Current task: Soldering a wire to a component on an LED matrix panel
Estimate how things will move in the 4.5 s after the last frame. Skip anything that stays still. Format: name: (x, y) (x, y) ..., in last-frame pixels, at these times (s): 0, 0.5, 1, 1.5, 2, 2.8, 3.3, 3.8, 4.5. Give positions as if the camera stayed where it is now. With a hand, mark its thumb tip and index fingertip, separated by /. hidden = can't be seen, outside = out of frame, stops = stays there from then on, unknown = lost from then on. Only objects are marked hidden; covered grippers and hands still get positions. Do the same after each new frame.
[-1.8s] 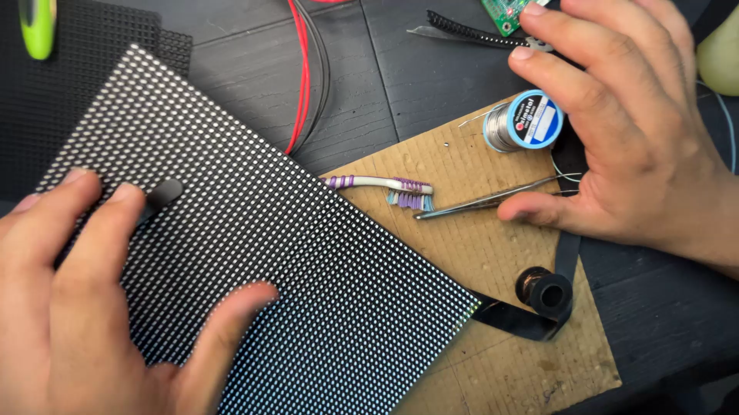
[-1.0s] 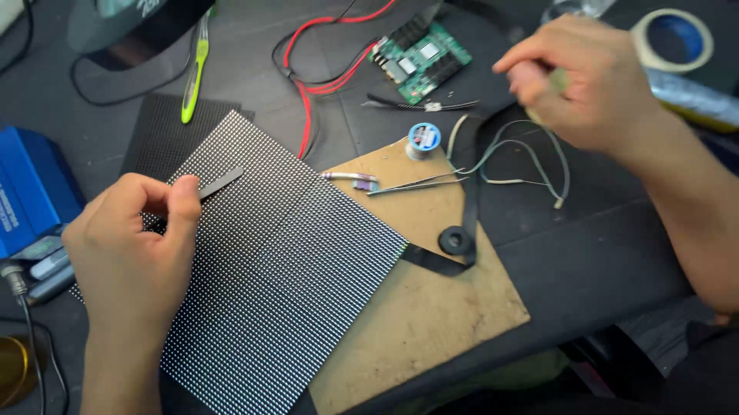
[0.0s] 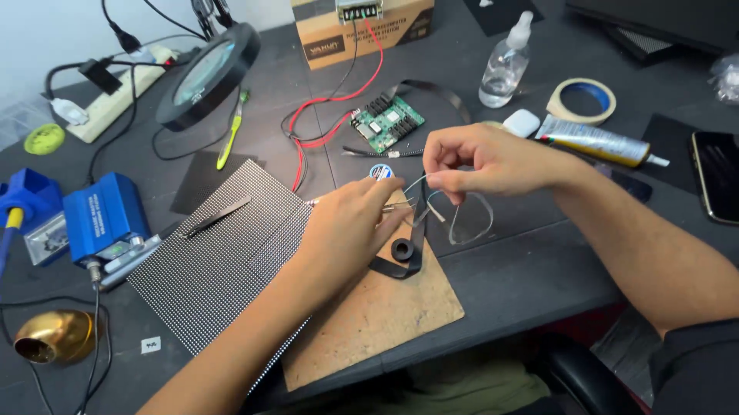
thin light-blue wire with probe tips: (456, 213) (442, 182) (390, 213) (419, 244) (391, 195) (353, 272) (352, 271) (359, 274) (359, 282)
left hand: (402, 211)/(399, 186) (280, 190)/(280, 178) (69, 297)/(101, 284) (112, 392)/(105, 382) (256, 255)/(267, 233) (311, 226)/(315, 216) (307, 219)/(324, 216) (321, 229)/(329, 232) (322, 229)/(333, 227)
right hand: (433, 183)/(437, 185) (500, 178)/(504, 184) (575, 173)/(574, 168) (607, 121)/(590, 119) (443, 105)/(459, 89) (370, 200)/(365, 197) (359, 193)/(353, 193) (367, 235)/(358, 233) (385, 242)/(372, 288)

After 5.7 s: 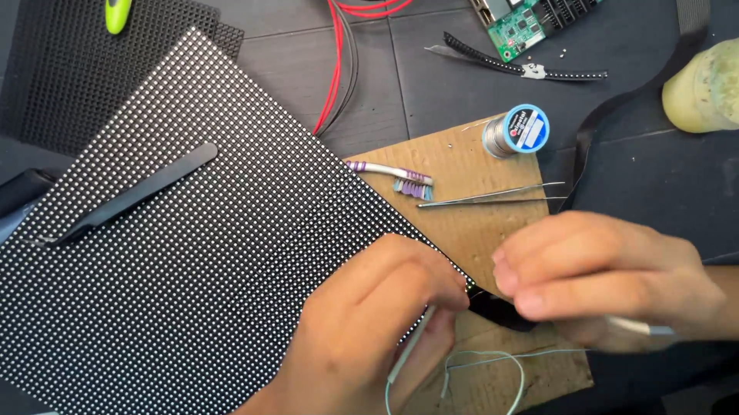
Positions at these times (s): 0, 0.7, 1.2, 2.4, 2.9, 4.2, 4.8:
thin light-blue wire with probe tips: (453, 367) (481, 343) (488, 337) (500, 333) (510, 331) (523, 331) (486, 357)
left hand: (446, 297)/(454, 306) (475, 292)/(481, 306) (478, 283)/(469, 307) (487, 293)/(479, 304) (483, 294)/(484, 312) (506, 296)/(483, 321) (468, 301)/(470, 317)
right hand: (557, 322)/(523, 295) (539, 286)/(540, 265) (534, 284)/(531, 264) (537, 288)/(525, 264) (534, 284)/(532, 262) (558, 267)/(530, 253) (521, 223)/(568, 179)

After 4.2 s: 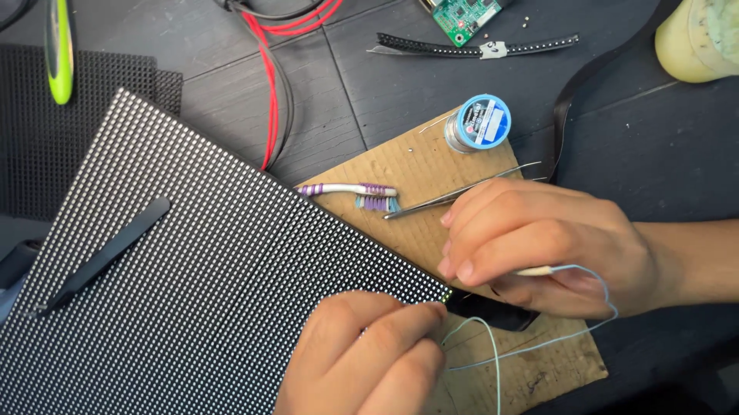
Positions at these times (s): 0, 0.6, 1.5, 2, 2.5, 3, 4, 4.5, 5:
thin light-blue wire with probe tips: (460, 368) (405, 411) (422, 354) (420, 344) (416, 339) (422, 334) stops
left hand: (439, 331)/(427, 353) (375, 354)/(387, 366) (396, 340)/(403, 342) (385, 320)/(394, 348) (380, 316)/(395, 344) (390, 317)/(402, 340) (388, 314)/(397, 343) (391, 316)/(397, 347) (390, 314)/(401, 350)
right hand: (497, 291)/(467, 277) (444, 250)/(475, 203) (457, 320)/(448, 295) (436, 296)/(441, 292) (438, 303)/(441, 292) (447, 313)/(441, 295) (439, 308)/(436, 295) stops

